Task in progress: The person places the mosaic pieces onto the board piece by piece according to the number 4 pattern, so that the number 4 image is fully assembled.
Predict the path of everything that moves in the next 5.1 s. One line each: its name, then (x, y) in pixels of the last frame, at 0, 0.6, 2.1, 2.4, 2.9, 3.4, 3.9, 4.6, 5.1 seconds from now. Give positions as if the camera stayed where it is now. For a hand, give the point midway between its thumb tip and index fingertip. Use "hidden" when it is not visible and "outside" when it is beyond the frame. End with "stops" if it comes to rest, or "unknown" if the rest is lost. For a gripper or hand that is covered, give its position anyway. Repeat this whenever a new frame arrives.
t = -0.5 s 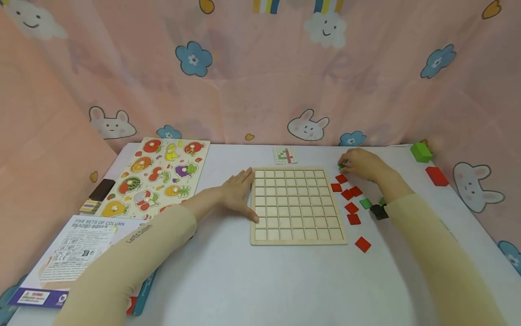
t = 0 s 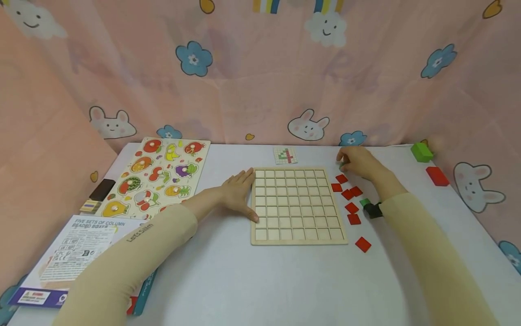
green square mosaic tile: (341, 163) (301, 172) stops
green square mosaic tile: (367, 174) (367, 174) (367, 175) (357, 170) (297, 177) (290, 182) stops
green square mosaic tile: hidden (377, 180) (377, 180) (377, 180) (377, 180) (377, 180) (377, 179) (376, 178) (334, 170)
right hand: (340, 165) (301, 169) (368, 176) (361, 170) (300, 173) (292, 181) (334, 167) (378, 178) (335, 170)

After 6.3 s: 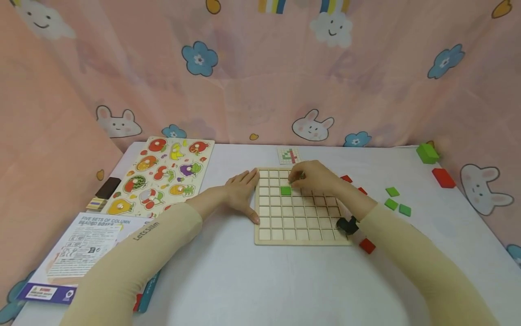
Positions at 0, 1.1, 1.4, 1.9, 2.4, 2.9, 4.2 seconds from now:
green square mosaic tile: (392, 192) (394, 190) (368, 181) (286, 193) (276, 200) stops
right hand: (293, 184) (393, 191) (369, 180) (289, 190) (276, 198) (279, 198) (368, 203)

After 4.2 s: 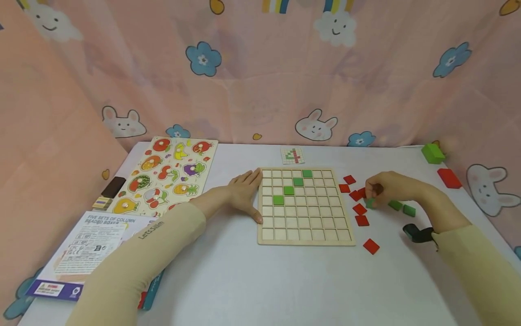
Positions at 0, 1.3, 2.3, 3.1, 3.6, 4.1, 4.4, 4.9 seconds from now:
green square mosaic tile: (370, 203) (278, 212) stops
green square mosaic tile: (396, 205) (396, 205) (395, 204) (331, 193) (292, 208) stops
right hand: (371, 203) (279, 211) (395, 203) (334, 193) (291, 206) (293, 207) (330, 193) (404, 207)

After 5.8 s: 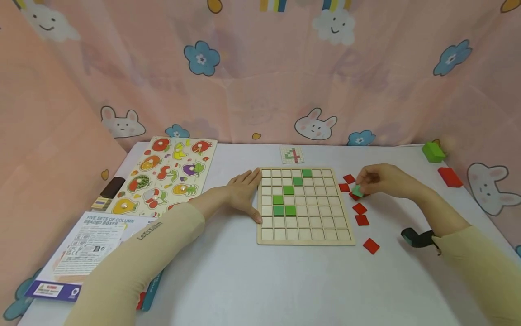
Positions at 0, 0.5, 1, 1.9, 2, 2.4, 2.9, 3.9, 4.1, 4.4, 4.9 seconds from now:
green square mosaic tile: (357, 190) (303, 208) stops
red square mosaic tile: (349, 178) (349, 178) (349, 178) (344, 173) (335, 174) (309, 180) stops
red square mosaic tile: (344, 187) (344, 187) (344, 187) (344, 187) (344, 187) (344, 187) (344, 187) (344, 186) (342, 180) (331, 183) (309, 189)
right hand: (360, 190) (306, 205) (311, 194) (345, 174) (337, 172) (312, 177) (310, 179) (344, 185) (343, 180) (328, 179) (311, 185)

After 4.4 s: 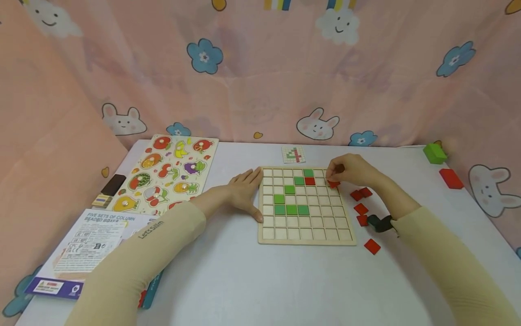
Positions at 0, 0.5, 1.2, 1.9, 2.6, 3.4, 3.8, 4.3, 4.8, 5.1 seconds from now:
red square mosaic tile: (333, 183) (311, 189) stops
red square mosaic tile: (366, 192) (366, 192) (366, 192) (361, 188) (315, 197) stops
red square mosaic tile: (357, 195) (357, 195) (357, 195) (357, 195) (357, 195) (357, 195) (355, 195) (346, 186) (315, 210) (315, 210)
right hand: (330, 179) (313, 185) (342, 184) (361, 189) (317, 193) (331, 184) (356, 194) (347, 188) (317, 207) (319, 207)

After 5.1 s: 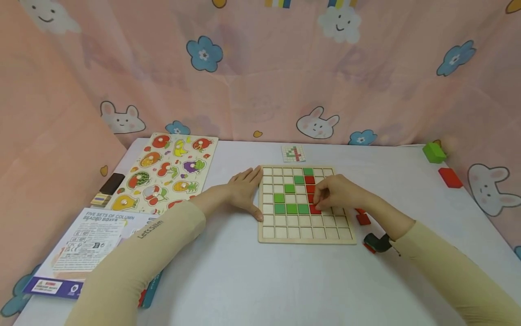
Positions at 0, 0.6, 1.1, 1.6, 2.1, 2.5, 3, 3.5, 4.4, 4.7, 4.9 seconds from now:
red square mosaic tile: (360, 211) (360, 211) (359, 204) (324, 211) (317, 220) stops
red square mosaic tile: (363, 219) (363, 219) (363, 219) (363, 219) (363, 219) (363, 219) (361, 217) (325, 225) (320, 233) stops
right hand: (319, 206) (362, 209) (361, 205) (328, 209) (321, 217) (353, 213) (362, 218) (327, 223) (354, 233) (371, 244) (371, 246)

